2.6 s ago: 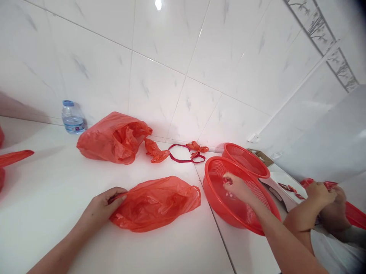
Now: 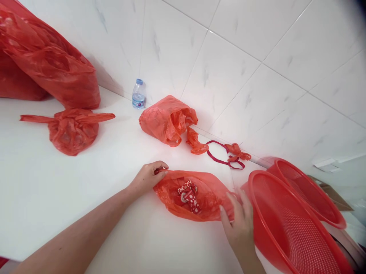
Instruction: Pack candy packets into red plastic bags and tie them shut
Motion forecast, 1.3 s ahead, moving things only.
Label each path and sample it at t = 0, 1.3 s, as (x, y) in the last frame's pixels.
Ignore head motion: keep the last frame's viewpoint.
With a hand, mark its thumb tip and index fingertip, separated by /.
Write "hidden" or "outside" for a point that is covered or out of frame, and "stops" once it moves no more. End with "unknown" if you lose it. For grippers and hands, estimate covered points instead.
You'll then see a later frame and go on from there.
open red plastic bag: (193, 196) (200, 183)
red and white candy packets: (189, 196) (192, 174)
left hand: (166, 171)/(168, 171) (161, 162)/(160, 138)
right hand: (223, 207)/(226, 194) (240, 225)/(248, 201)

